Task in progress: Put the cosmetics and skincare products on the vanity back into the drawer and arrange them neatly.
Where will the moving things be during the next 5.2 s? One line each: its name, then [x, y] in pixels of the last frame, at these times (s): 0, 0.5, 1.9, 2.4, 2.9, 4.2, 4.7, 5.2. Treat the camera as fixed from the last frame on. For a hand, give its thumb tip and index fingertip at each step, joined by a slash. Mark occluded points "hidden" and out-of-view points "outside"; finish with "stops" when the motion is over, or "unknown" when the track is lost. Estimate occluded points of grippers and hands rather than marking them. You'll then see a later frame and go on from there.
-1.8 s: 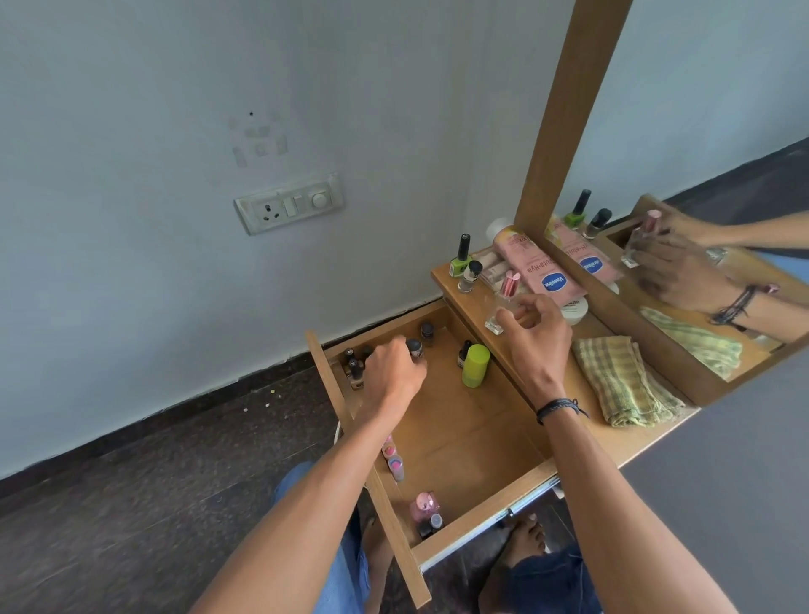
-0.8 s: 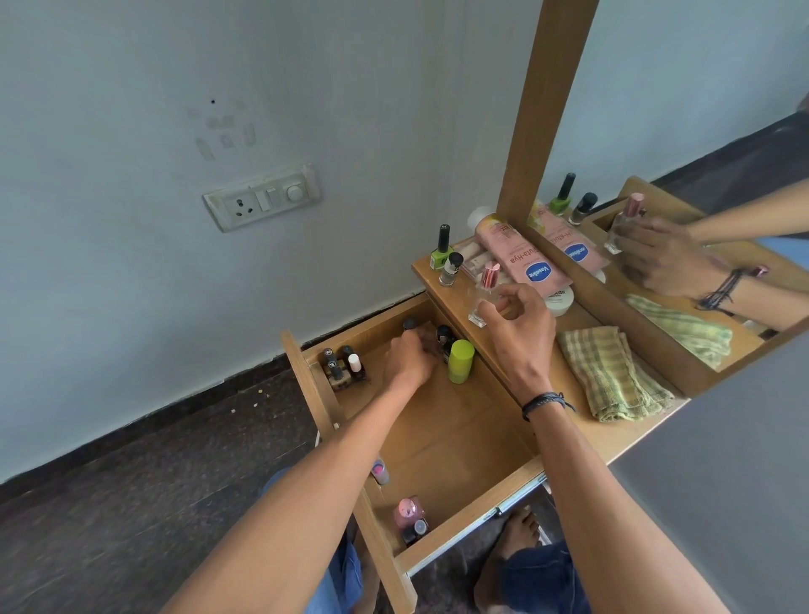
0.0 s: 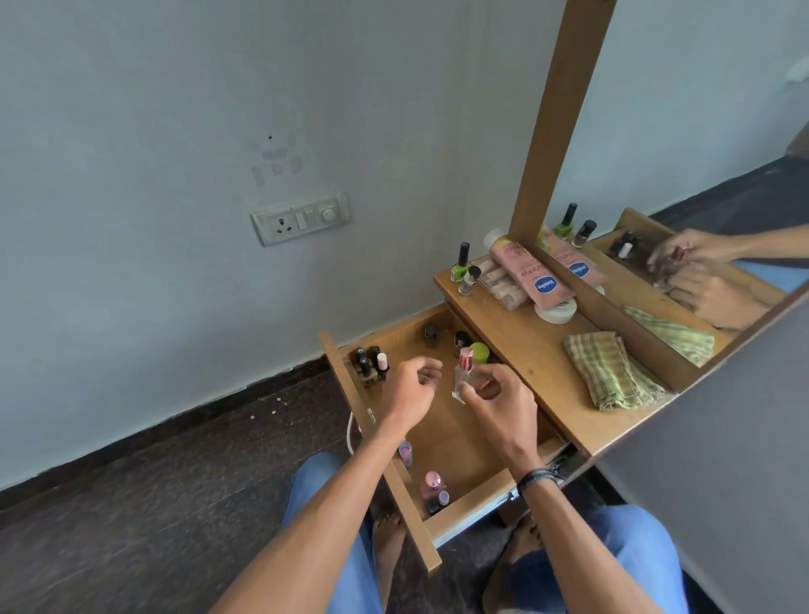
clear perfume bottle with pink cap: [463, 375] [451, 421] [460, 483] stops
green nail polish with black cap: [460, 266] [460, 266] [460, 266] [460, 266] [460, 266] [408, 328] [423, 339] [423, 343]
small clear bottle with black cap: [469, 281] [469, 281] [469, 281] [469, 281] [471, 278] [440, 331] [440, 346] [440, 345]
left hand: [433, 379]/[442, 369] [422, 407]/[452, 403] [418, 451]/[444, 467] [432, 397]/[456, 397] [441, 282]/[439, 265] [407, 342]/[405, 332] [421, 349]/[414, 337] [423, 356]/[415, 349]
right hand: [461, 384]/[471, 379] [455, 431]/[454, 417] [469, 476]/[454, 481] [488, 382]/[478, 378] [466, 286]/[483, 281] [434, 335]/[443, 330] [437, 352]/[442, 356] [437, 357]/[439, 370]

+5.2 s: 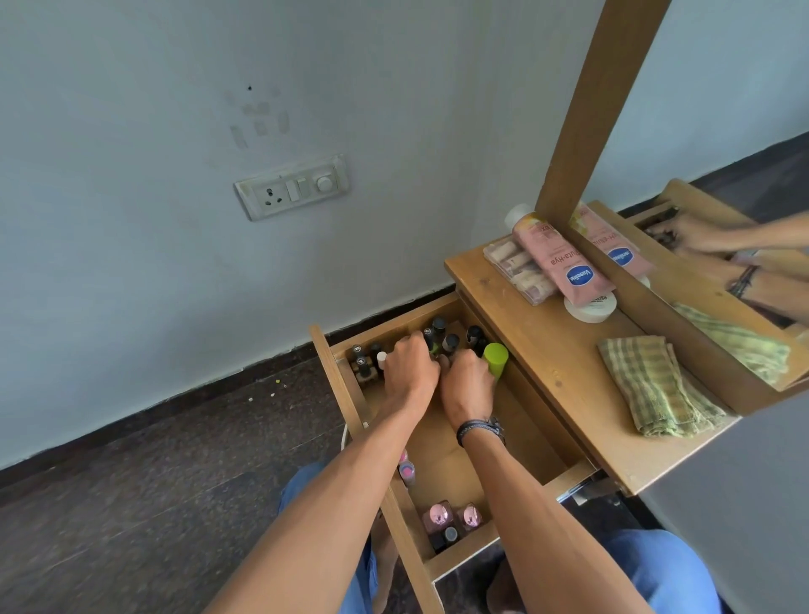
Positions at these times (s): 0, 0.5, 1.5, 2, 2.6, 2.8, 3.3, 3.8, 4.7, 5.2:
small clear bottle with black cap: [450, 346] [452, 342] [460, 316] stops
left hand: [430, 354]/[421, 345] [434, 352]/[424, 325] [436, 352]/[439, 320] [442, 354]/[442, 322] [445, 356]/[445, 322] [445, 357]/[445, 322] [436, 339]/[449, 319] [467, 380]/[472, 343] [429, 346]/[426, 326] [424, 343]/[425, 327]
right hand: [446, 356]/[448, 370] [448, 353]/[446, 368] [443, 370]/[457, 347] [438, 375]/[461, 351] [438, 366]/[467, 336] [438, 365]/[456, 343] [473, 402]/[478, 410] [478, 397]/[482, 397] [488, 428]/[488, 420] [487, 423]/[479, 415]

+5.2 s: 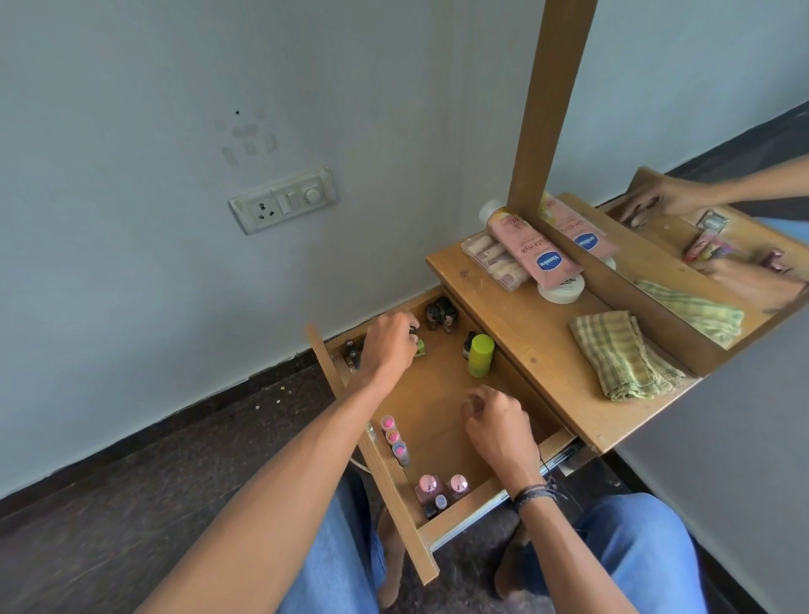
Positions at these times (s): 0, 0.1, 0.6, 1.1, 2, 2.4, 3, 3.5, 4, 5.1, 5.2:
green nail polish with black cap: [416, 341] [416, 353] [377, 381] [371, 381] [365, 372] [369, 373] hidden hidden [358, 373] stops
pink Vaseline tube: [530, 246] [530, 246] [530, 246] [530, 246] [530, 246] [530, 246] [530, 246] [524, 245] [528, 238] [453, 411] [449, 415]
left hand: [411, 334]/[411, 320] [412, 341]/[412, 326] [368, 379]/[367, 368] [359, 379]/[360, 362] [354, 372]/[357, 365] [360, 370]/[358, 367] [368, 362]/[367, 350] [434, 330]/[437, 318] [429, 336]/[437, 323] [470, 424]/[454, 386] [462, 416]/[451, 393]
right hand: [472, 403]/[465, 396] [471, 403]/[464, 399] [448, 416]/[442, 409] [412, 417]/[375, 403] [391, 406]/[369, 389] [410, 395]/[383, 381] [553, 292]/[543, 281] [526, 281]/[552, 257] [541, 274]/[553, 264] [466, 364]/[462, 373] [456, 366]/[457, 365]

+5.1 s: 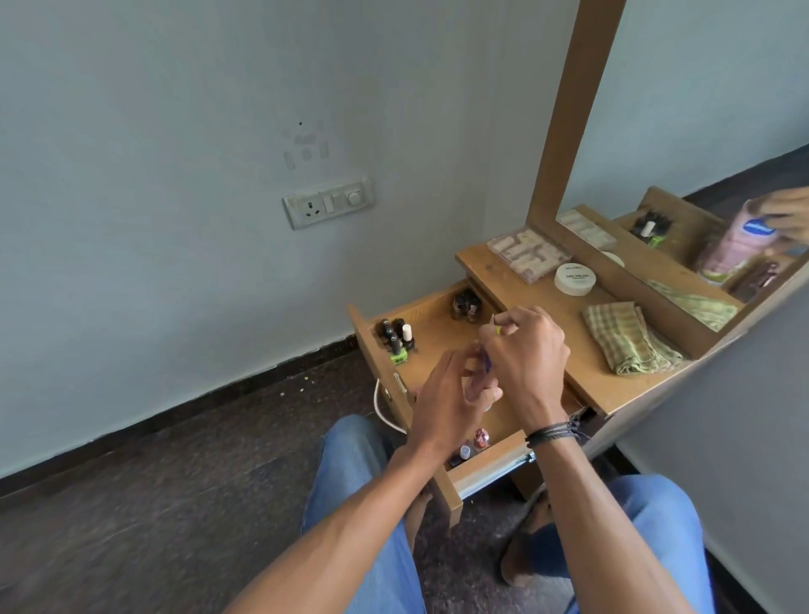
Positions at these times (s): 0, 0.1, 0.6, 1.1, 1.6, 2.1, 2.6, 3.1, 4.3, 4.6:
pink Vaseline tube: [480, 370] [477, 374] [455, 355] [452, 356] [449, 383] [446, 383] [444, 384] [447, 391] [450, 399] [452, 402]
round white cream jar: [574, 279] [574, 279] [574, 279] [574, 279] [574, 279] [574, 279] [574, 279] [574, 279] [482, 306] [454, 336]
left hand: [495, 381]/[482, 350] [488, 374]/[479, 357] [440, 349]/[431, 340] [432, 343]/[413, 314] [420, 356]/[422, 342] [420, 360]/[424, 354] [426, 365]/[428, 358] [429, 368]/[431, 358] [450, 381]/[448, 362] [449, 380]/[443, 368]
right hand: [494, 329]/[491, 335] [485, 332]/[486, 331] [463, 364]/[475, 339] [459, 401]/[474, 362] [457, 411]/[475, 383] [453, 406]/[466, 389] [450, 405]/[457, 389] [465, 385]/[471, 378] [471, 318]/[482, 298] [443, 346]/[454, 330]

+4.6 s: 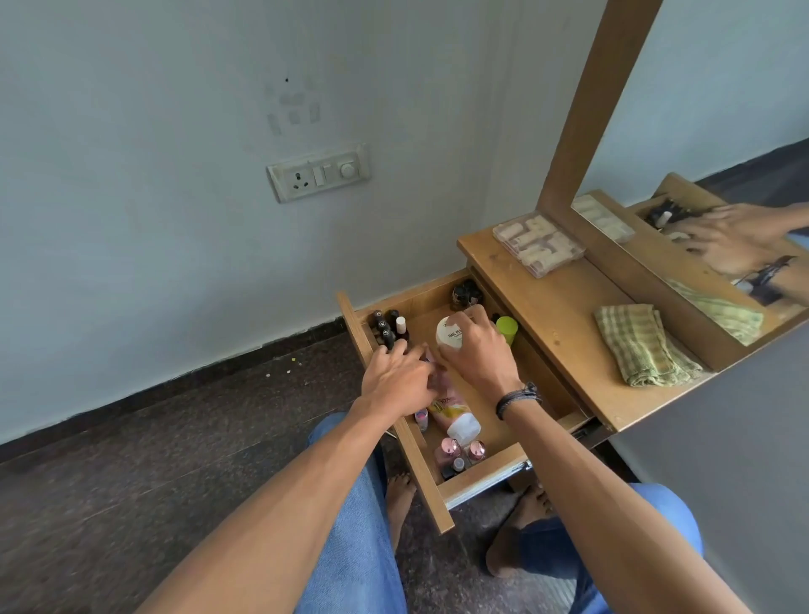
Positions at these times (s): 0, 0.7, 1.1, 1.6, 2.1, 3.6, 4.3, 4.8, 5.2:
clear flat plastic cosmetics case: [537, 244] [537, 244] [537, 244] [531, 237] [527, 277] [499, 397] stops
left hand: [445, 382]/[439, 366] [457, 399]/[440, 369] [460, 399]/[446, 360] [460, 399]/[447, 362] [460, 402]/[446, 363] [430, 363]/[434, 357] [443, 370]/[436, 361] stops
right hand: [440, 344]/[453, 326] [459, 346]/[461, 339] [514, 270]/[505, 272] [507, 261]/[553, 230] [508, 297]/[551, 264] [481, 417]/[522, 381] [496, 417]/[520, 381] stops

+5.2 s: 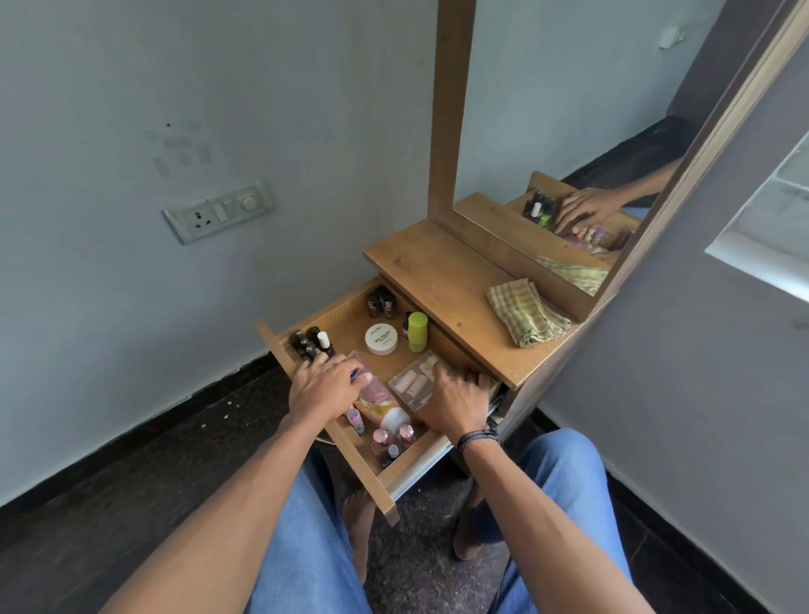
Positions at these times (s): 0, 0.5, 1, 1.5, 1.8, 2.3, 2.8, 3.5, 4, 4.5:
clear flat plastic cosmetics case: [421, 382] [417, 385] [411, 397] stops
left hand: [368, 372]/[361, 365] [367, 372]/[360, 364] [369, 386]/[355, 362] [369, 389]/[359, 367] [363, 388]/[356, 367] [372, 387]/[360, 371] [362, 382]/[357, 364] [295, 391]/[277, 374] [305, 408]/[301, 387] [307, 404]/[306, 385]
right hand: [423, 400]/[439, 368] [422, 404]/[444, 375] [425, 340]/[423, 322] [434, 349]/[420, 332] [420, 343]/[410, 325] [386, 365]/[386, 352] [397, 353]/[388, 342] [440, 395]/[434, 396] [436, 405]/[429, 403] [371, 416]/[361, 389]

